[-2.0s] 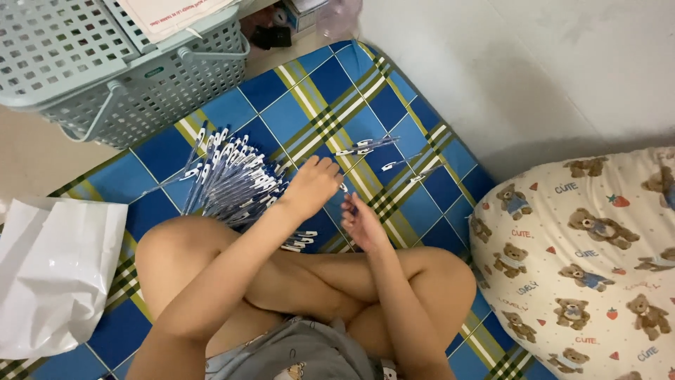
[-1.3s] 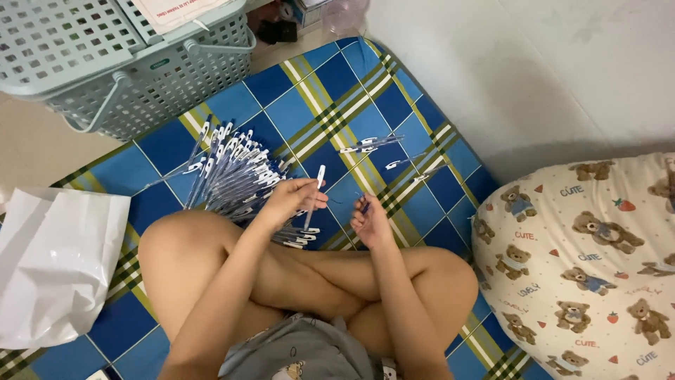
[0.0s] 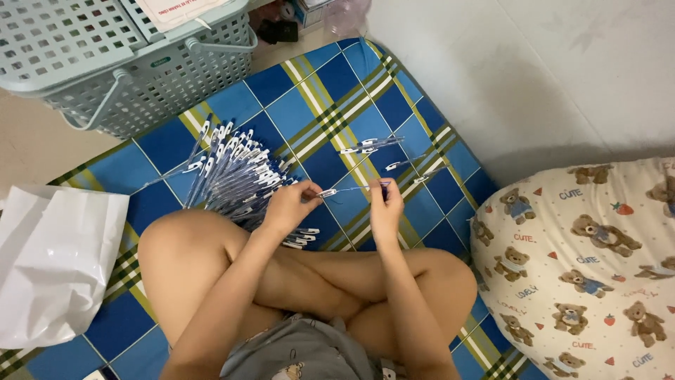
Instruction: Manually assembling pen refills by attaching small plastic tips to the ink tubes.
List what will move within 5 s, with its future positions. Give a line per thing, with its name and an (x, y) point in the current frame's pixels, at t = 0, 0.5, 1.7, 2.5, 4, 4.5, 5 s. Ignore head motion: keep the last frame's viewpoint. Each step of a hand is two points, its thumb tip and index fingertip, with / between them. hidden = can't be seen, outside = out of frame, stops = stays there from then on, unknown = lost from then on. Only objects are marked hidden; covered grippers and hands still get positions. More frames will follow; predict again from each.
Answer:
blue pen with white clip: (323, 194) (324, 196) (324, 213) hidden hidden hidden hidden
blue pen with white clip: (430, 174) (430, 174) (430, 174) (337, 202) (340, 202) (344, 183) (324, 179)
left hand: (319, 202)/(320, 195) (322, 202)/(322, 196) (323, 216)/(322, 212) (339, 211)/(336, 200) (337, 202)/(339, 201) (332, 173)/(333, 176) (319, 179)/(319, 179)
right hand: (374, 181)/(370, 188) (363, 190)/(350, 187) (354, 183)/(355, 206) (349, 191)/(348, 186) (381, 185)/(378, 182) (363, 183)/(351, 189) (375, 184)/(367, 192)

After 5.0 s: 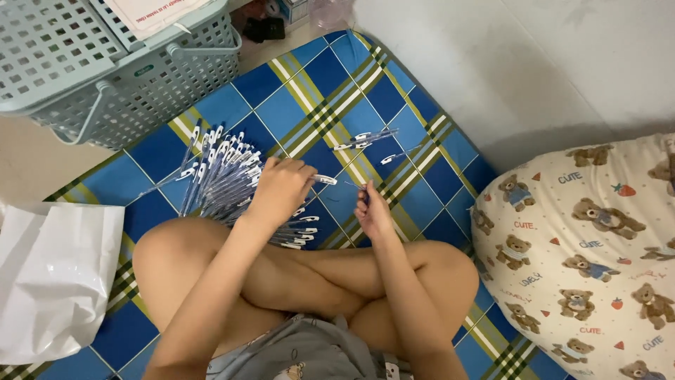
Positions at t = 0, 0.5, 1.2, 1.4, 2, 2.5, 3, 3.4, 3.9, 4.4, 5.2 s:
blue pen with white clip: (317, 177) (303, 183) (316, 189) (316, 190) (317, 191) (316, 196) (284, 194) hidden hidden hidden hidden
blue pen with white clip: (399, 155) (399, 155) (399, 155) (399, 155) (399, 155) (399, 155) (395, 169) (328, 190) (326, 205) (325, 205) (334, 185)
left hand: (311, 178)/(311, 178) (300, 175)/(313, 177) (314, 197)/(316, 189) (314, 198)/(315, 191) (316, 199)/(317, 192) (314, 204)/(314, 200) (274, 204)/(275, 207) (327, 206)/(327, 193) (321, 207)/(325, 206) (319, 209)/(322, 208) (322, 180)/(323, 182)
right hand: (370, 179)/(363, 187) (359, 183)/(357, 192) (379, 155)/(369, 168) (372, 159)/(361, 171) (354, 168)/(340, 162) (326, 181)/(339, 201) (392, 174)/(391, 167) (346, 180)/(351, 172) (372, 177)/(361, 176) (370, 175)/(370, 174) (349, 186)/(340, 196)

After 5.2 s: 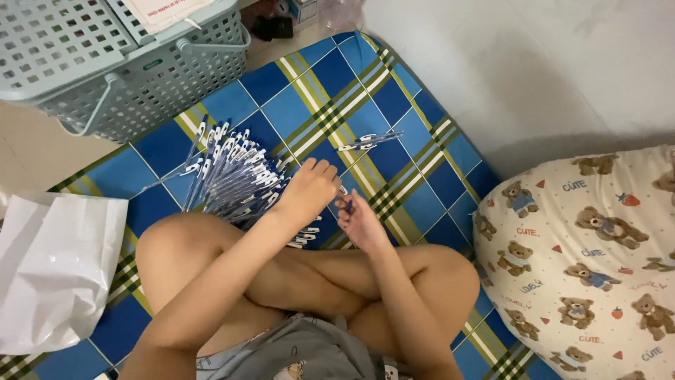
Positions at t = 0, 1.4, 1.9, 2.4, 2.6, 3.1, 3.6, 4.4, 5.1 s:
blue pen with white clip: (340, 187) (317, 189) (318, 191) (319, 191) (319, 191) (322, 192) (314, 190) hidden hidden
blue pen with white clip: (355, 146) (355, 146) (355, 146) (355, 146) (355, 146) (355, 146) (355, 146) (329, 181) (330, 199)
left hand: (327, 181)/(328, 183) (314, 197)/(316, 190) (314, 197)/(317, 190) (318, 200)/(322, 193) (317, 200)/(321, 193) (319, 200)/(324, 193) (309, 198)/(311, 194) (324, 203)/(324, 180) (326, 203)/(327, 201)
right hand: (354, 188)/(344, 198) (379, 167)/(370, 179) (354, 171)/(347, 168) (358, 169)/(347, 165) (357, 170)/(347, 166) (358, 174)/(348, 169) (331, 186)/(328, 180) (330, 177)/(333, 164) (386, 187)/(382, 181)

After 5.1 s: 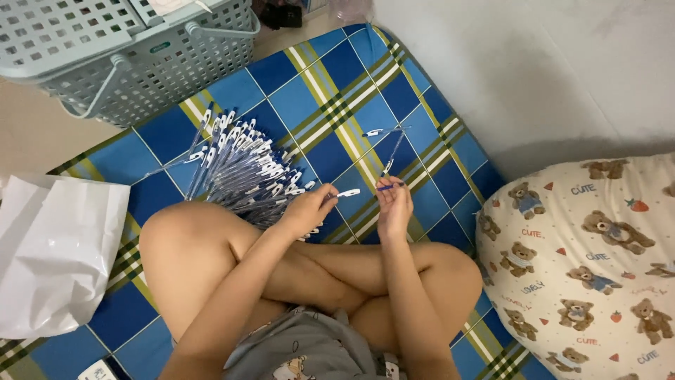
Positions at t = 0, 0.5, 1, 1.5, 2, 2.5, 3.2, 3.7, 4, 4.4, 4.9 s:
blue pen with white clip: (337, 195) (344, 191) (326, 178) (318, 187) (326, 188) (327, 187) (331, 191) (333, 193) (332, 194) (314, 190) (306, 189)
blue pen with white clip: (392, 154) (392, 154) (392, 154) (392, 154) (392, 154) (392, 154) (392, 154) (392, 154) (392, 154) (392, 154) (371, 173)
left hand: (334, 199)/(335, 197) (339, 182)/(341, 181) (320, 181)/(321, 175) (317, 178)/(331, 186) (325, 193)/(320, 188) (321, 191)/(317, 188) (326, 195)/(323, 192) (329, 197)/(327, 192) (325, 196)/(323, 193) (308, 197)/(304, 192) (309, 197)/(304, 188)
right hand: (394, 185)/(390, 179) (366, 181)/(347, 188) (379, 181)/(373, 184) (370, 187)/(367, 192) (398, 167)/(384, 176) (389, 167)/(373, 174) (375, 172)/(360, 165) (368, 181)/(354, 176) (356, 192)/(348, 197) (357, 171)/(348, 189) (367, 179)/(370, 175)

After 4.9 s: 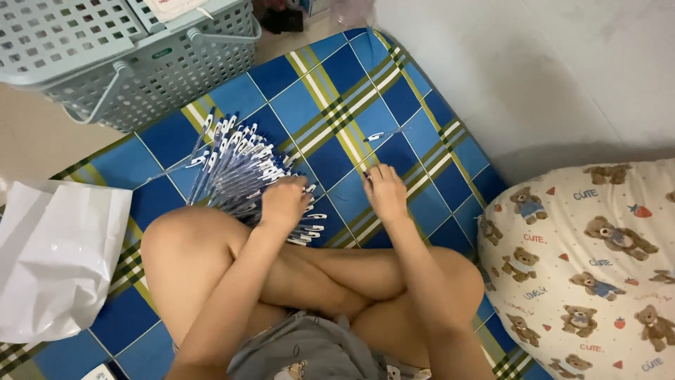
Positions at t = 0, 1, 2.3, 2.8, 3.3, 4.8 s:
blue pen with white clip: (368, 175) (336, 198) (340, 192) (337, 175) (320, 180) (326, 184)
left hand: (309, 197)/(303, 189) (332, 199)/(338, 197) (332, 189)/(336, 188) (327, 173)/(332, 175) (317, 183)/(326, 177) (321, 190)/(324, 182)
right hand: (367, 180)/(370, 176) (401, 177)/(401, 165) (366, 185)/(346, 189) (365, 188)/(365, 195) (372, 187)/(365, 192) (387, 163)/(376, 174)

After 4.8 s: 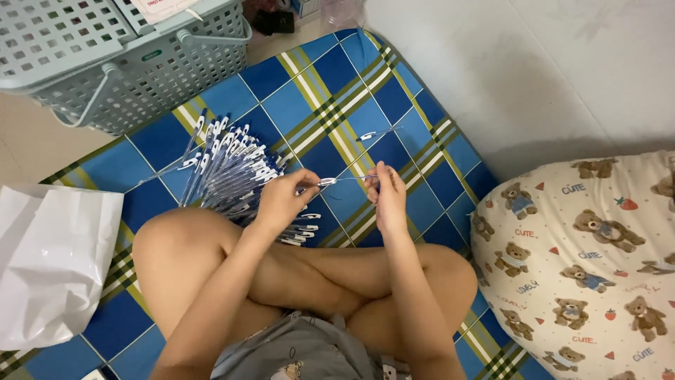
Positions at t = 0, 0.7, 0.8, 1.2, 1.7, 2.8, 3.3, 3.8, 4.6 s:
blue pen with white clip: (379, 132) (379, 132) (379, 132) (379, 132) (379, 132) (344, 196) (334, 199) (335, 191) (319, 174)
left hand: (316, 190)/(319, 182) (319, 193)/(325, 182) (320, 195)/(326, 184) (320, 196)/(326, 186) (318, 200)/(323, 194) (329, 204)/(328, 188) (330, 200)/(334, 198) (327, 189)/(331, 189) (316, 175)/(317, 174)
right hand: (381, 161)/(370, 173) (361, 166)/(353, 156) (361, 166)/(353, 156) (349, 175)/(342, 163) (334, 183)/(343, 210) (360, 181)/(359, 174) (382, 175)/(366, 176) (354, 183)/(339, 191) (367, 180)/(363, 185)

